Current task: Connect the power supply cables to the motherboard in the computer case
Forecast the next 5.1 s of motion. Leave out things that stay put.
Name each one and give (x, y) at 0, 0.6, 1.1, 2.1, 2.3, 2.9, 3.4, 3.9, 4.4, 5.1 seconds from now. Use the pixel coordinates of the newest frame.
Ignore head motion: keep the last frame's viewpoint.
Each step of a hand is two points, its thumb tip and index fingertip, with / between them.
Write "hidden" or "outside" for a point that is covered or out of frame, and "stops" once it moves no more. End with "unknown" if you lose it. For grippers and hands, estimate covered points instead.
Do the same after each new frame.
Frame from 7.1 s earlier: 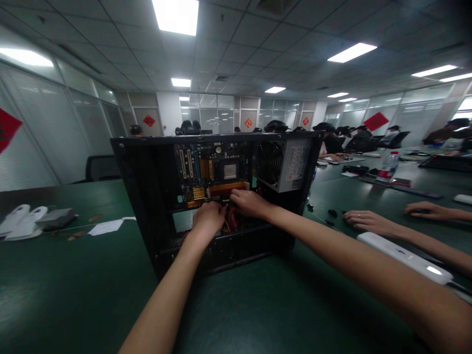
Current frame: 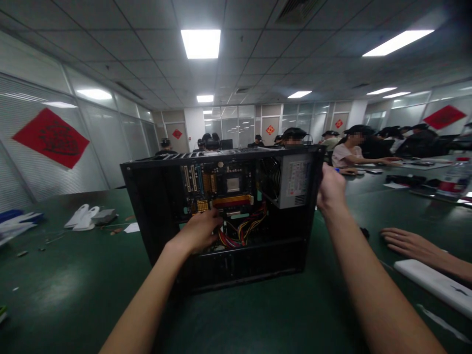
multicolored power cable bundle with connector: (236, 232) (226, 223) (230, 227) (231, 221) (232, 222) (236, 225) (238, 230) (240, 236) (237, 231) (233, 234)
left hand: (214, 233)/(220, 229) (216, 214)/(223, 202) (225, 216)/(226, 194) (224, 212)/(226, 193) (225, 212)/(228, 192) (228, 224)/(226, 192) (227, 226)/(227, 199) (227, 226)/(229, 203) (220, 222)/(222, 226) (228, 225)/(226, 234)
right hand: (335, 152)/(327, 164) (219, 216)/(218, 214) (221, 209)/(224, 215) (226, 203)/(226, 198) (227, 202)/(226, 195) (225, 204)/(219, 196) (218, 216)/(210, 200) (230, 222)/(221, 218) (238, 217)/(237, 216) (237, 219)/(234, 215)

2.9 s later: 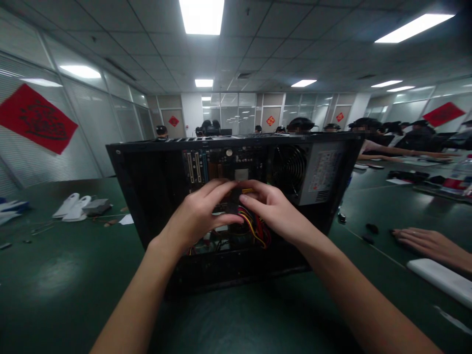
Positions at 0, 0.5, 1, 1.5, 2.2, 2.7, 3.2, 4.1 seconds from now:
multicolored power cable bundle with connector: (251, 223) (253, 228) (255, 235) (244, 225) (239, 229) (240, 227) (240, 225) (241, 223)
left hand: (241, 222)/(239, 183) (238, 223)/(239, 192) (239, 223)/(241, 197) (226, 216)/(228, 221) (234, 220)/(232, 229) (232, 219)/(228, 224) (235, 216)/(232, 222) (235, 209)/(229, 213)
right hand: (239, 198)/(229, 189) (230, 212)/(219, 193) (241, 218)/(232, 214) (245, 211)/(243, 210) (244, 213)/(240, 209) (246, 210)/(240, 208) (244, 208)/(240, 206) (251, 210)/(247, 208)

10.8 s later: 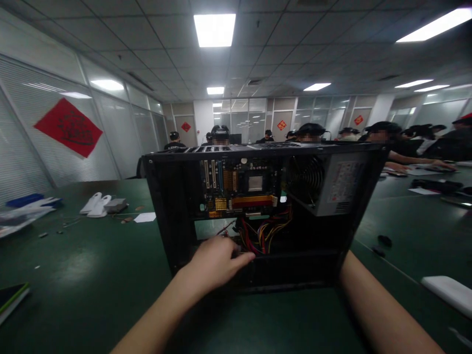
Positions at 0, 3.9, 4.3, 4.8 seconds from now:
multicolored power cable bundle with connector: (256, 236) (257, 226) stops
left hand: (250, 251)/(236, 259) (249, 213)/(251, 202) stops

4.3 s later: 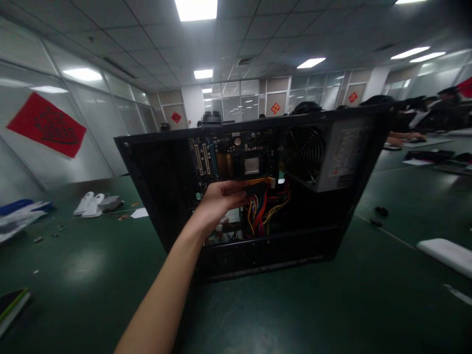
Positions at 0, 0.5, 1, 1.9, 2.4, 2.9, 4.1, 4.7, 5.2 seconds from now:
multicolored power cable bundle with connector: (258, 208) (261, 207) (261, 204) (256, 203) (255, 208) (258, 211) (269, 217) stops
left hand: (250, 195)/(253, 184) (251, 195)/(253, 184) (252, 191)/(252, 180) (251, 187)/(252, 172) (247, 189)/(248, 177) (249, 197)/(254, 184) (257, 208)/(257, 214) (258, 208)/(258, 212) (263, 206)/(261, 211)

